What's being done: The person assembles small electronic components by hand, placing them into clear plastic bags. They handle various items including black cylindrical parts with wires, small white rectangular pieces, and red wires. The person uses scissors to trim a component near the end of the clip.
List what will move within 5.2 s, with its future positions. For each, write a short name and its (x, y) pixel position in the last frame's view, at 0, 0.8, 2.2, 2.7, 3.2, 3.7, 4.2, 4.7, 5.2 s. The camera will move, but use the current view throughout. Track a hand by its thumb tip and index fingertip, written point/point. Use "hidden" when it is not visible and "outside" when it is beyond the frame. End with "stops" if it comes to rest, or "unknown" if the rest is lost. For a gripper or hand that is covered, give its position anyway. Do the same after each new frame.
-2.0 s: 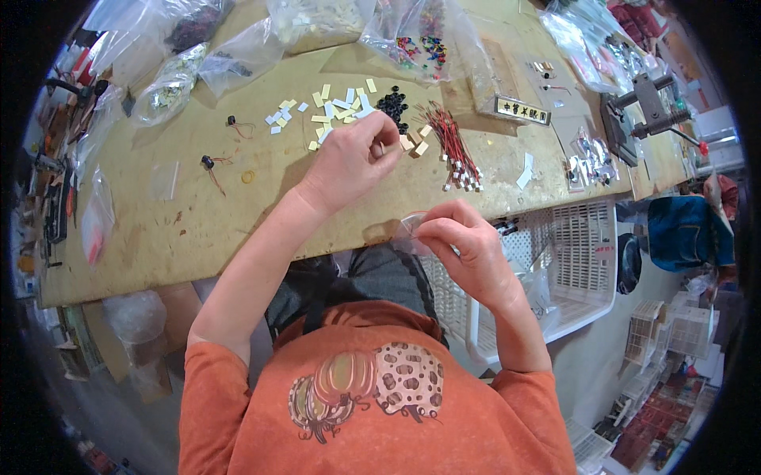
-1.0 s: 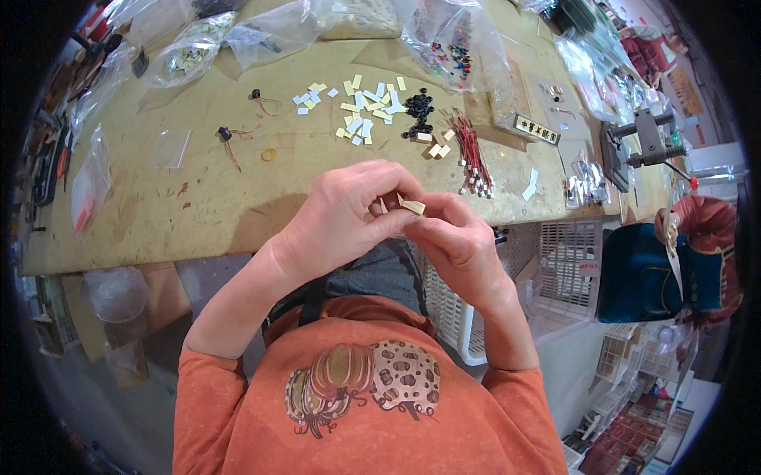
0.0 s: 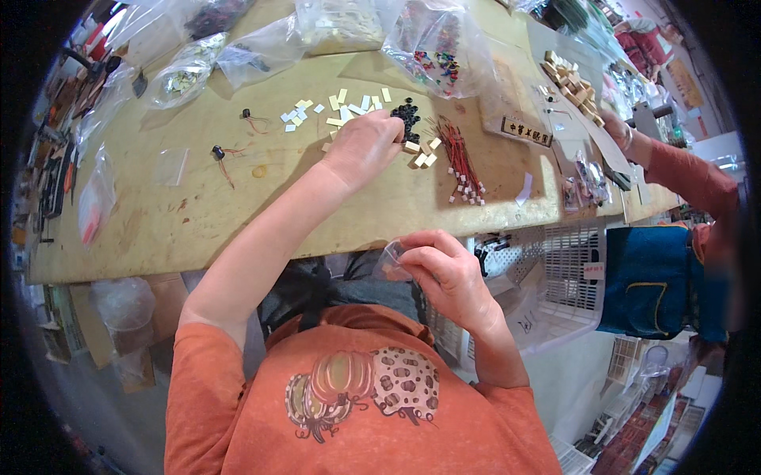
small clear zip bag with parts: (391, 262) hidden (375, 257) (364, 248) (334, 240) (331, 236) (320, 246) (323, 247) (292, 245)
black cylindrical part with wires: (246, 114) (246, 114) (246, 114) (246, 114) (246, 114) (246, 114) (246, 114) (239, 118) (275, 233)
small white rectangular pads: hidden hidden (328, 144) (313, 140) (332, 230) hidden hidden hidden hidden
left hand: (396, 145)/(391, 139) (364, 248)/(365, 239) (323, 142)/(323, 134) (326, 148)/(320, 142) (329, 216)/(327, 207) (317, 215)/(328, 204) (276, 179)/(285, 170) (237, 119)/(239, 112) (266, 235)/(272, 226)
right hand: (404, 271)/(406, 261) (372, 269)/(363, 260) (391, 265)/(391, 254) (385, 257)/(382, 249) (354, 246)/(343, 237) (349, 245)/(346, 237) (342, 259)/(335, 251) (346, 255)/(341, 248) (325, 251)/(316, 243)

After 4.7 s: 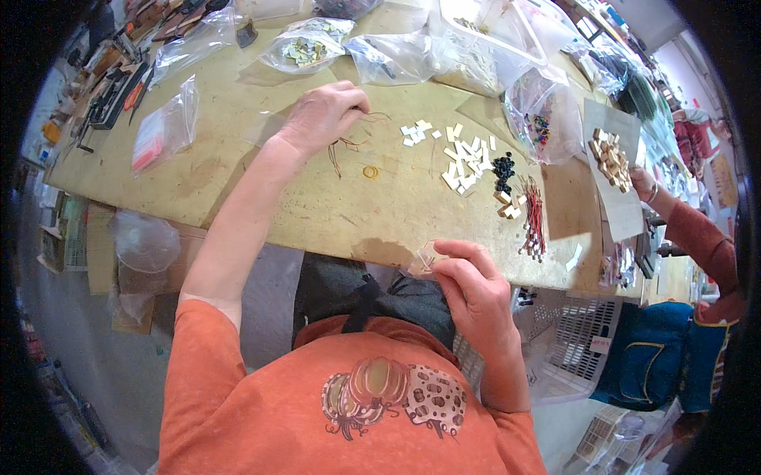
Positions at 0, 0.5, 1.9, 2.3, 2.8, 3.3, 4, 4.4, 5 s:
small clear zip bag with parts: (422, 261) (408, 252) (403, 259) (409, 269) (410, 268) (470, 253) (508, 201) (503, 176) (503, 174)
black cylindrical part with wires: (360, 112) (407, 238) (407, 253) hidden hidden hidden hidden hidden hidden
left hand: (357, 112)/(360, 105) (390, 236)/(403, 231) (403, 247)/(403, 227) (408, 258)/(402, 245) (402, 275)/(404, 262) (457, 249)/(461, 243) (493, 209)/(491, 202) (489, 188)/(486, 181) (489, 185)/(486, 178)
right hand: (440, 274)/(441, 267) (427, 266)/(426, 257) (417, 270)/(419, 261) (418, 272)/(419, 260) (420, 276)/(420, 267) (478, 259)/(484, 244) (582, 142)/(582, 155) (563, 152)/(571, 148) (596, 136)/(586, 134)

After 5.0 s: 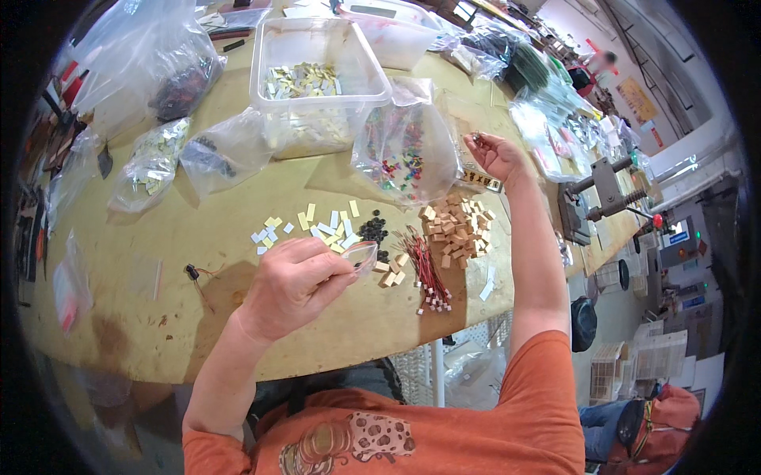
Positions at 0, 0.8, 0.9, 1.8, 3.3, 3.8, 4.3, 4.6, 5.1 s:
small clear zip bag with parts: (360, 259) (358, 256) (357, 256) (359, 264) (373, 273) stops
tiny metal components: (478, 141) (475, 143) (475, 143) (395, 256) hidden hidden hidden hidden hidden
red and yellow LEDs: hidden hidden hidden hidden (396, 161) (414, 167) (418, 176) (418, 181) (428, 265)
left hand: (349, 277)/(341, 274) (346, 274)/(341, 272) (347, 273)/(339, 273) (359, 279)/(346, 278) (361, 284)/(353, 283) (361, 284)/(354, 281) (358, 283)/(344, 287) (359, 284)/(350, 283) (361, 284)/(356, 285)
right hand: (483, 133)/(471, 135) (474, 136)/(468, 131) (473, 135)/(468, 130) (431, 208)/(383, 239) (396, 158)/(395, 158) (440, 147)/(407, 157) (442, 150)/(407, 160) (443, 153)/(411, 160) (448, 228)/(402, 245)

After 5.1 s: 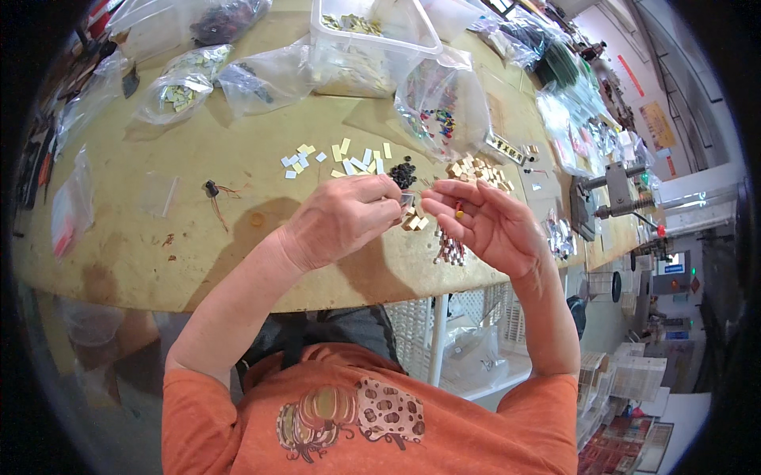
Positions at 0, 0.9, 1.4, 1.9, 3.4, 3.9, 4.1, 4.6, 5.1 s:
small clear zip bag with parts: (405, 204) (405, 218) (404, 219) (412, 216) (410, 225) (414, 237) (411, 239) (407, 247) (402, 247)
red and yellow LEDs: (459, 210) (440, 223) hidden hidden hidden hidden hidden hidden hidden
left hand: (392, 217)/(388, 217) (394, 232)/(394, 225) (397, 232)/(391, 226) (396, 228)/(399, 224) (402, 229)/(407, 218) (402, 219)/(403, 214) (400, 216)/(401, 217) (411, 232)/(409, 228) (412, 228)/(405, 225)
right hand: (483, 177)/(436, 187) (465, 179)/(425, 204) (460, 182)/(426, 205) (464, 160)/(455, 156) (426, 227)/(426, 212) (425, 230)/(425, 222) (424, 232)/(420, 224) (421, 239)/(420, 232) (421, 233)/(419, 226)

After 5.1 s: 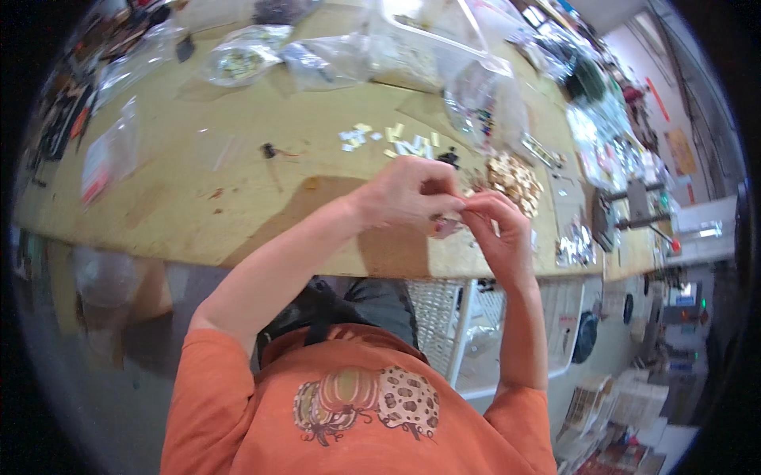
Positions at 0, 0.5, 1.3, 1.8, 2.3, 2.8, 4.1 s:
small clear zip bag with parts: (447, 224) (449, 230) (449, 222) (462, 224) (450, 222) (450, 231) (500, 231)
left hand: (458, 207)/(452, 205) (457, 203)/(451, 204) (454, 203)/(453, 200) (440, 196)/(436, 203) (445, 220)/(460, 206) (446, 215)/(452, 207) (430, 190)/(436, 194)
right hand: (465, 213)/(464, 207) (464, 213)/(463, 208) (468, 202)/(464, 200) (488, 207)/(483, 205) (499, 202)/(481, 200) (464, 238)/(464, 232) (516, 241)/(513, 233)

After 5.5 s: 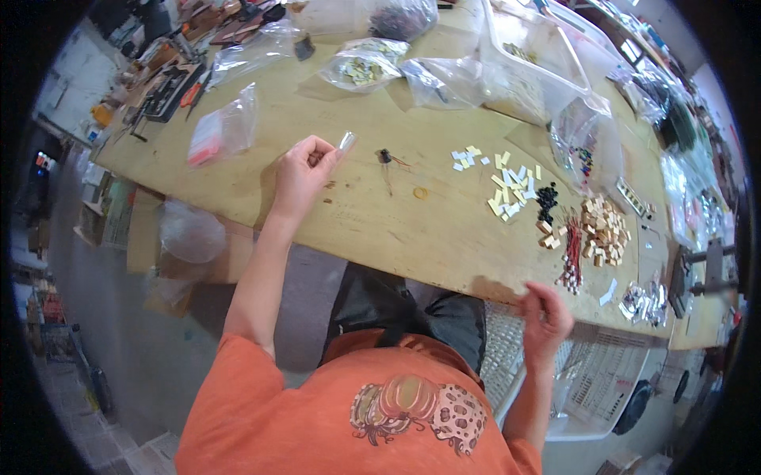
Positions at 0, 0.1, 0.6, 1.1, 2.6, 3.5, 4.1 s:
small clear zip bag with red seal: (340, 147) (387, 177) (459, 288) (471, 288) (526, 229) (534, 268) hidden
small white strip: (605, 298) (605, 298) (605, 298) (605, 298) (600, 294) (539, 267) hidden
left hand: (341, 157)/(332, 161) (373, 188)/(364, 192) (453, 276)/(448, 268) (452, 287)/(450, 287) (509, 229)/(511, 227) (517, 276)/(518, 271) (508, 294)/(514, 287)
right hand: (529, 295)/(527, 286) (493, 291)/(490, 283) (467, 292)/(460, 294) (460, 290)/(462, 302) (605, 292)/(607, 293) (545, 273)/(553, 269) (522, 304)/(524, 287)

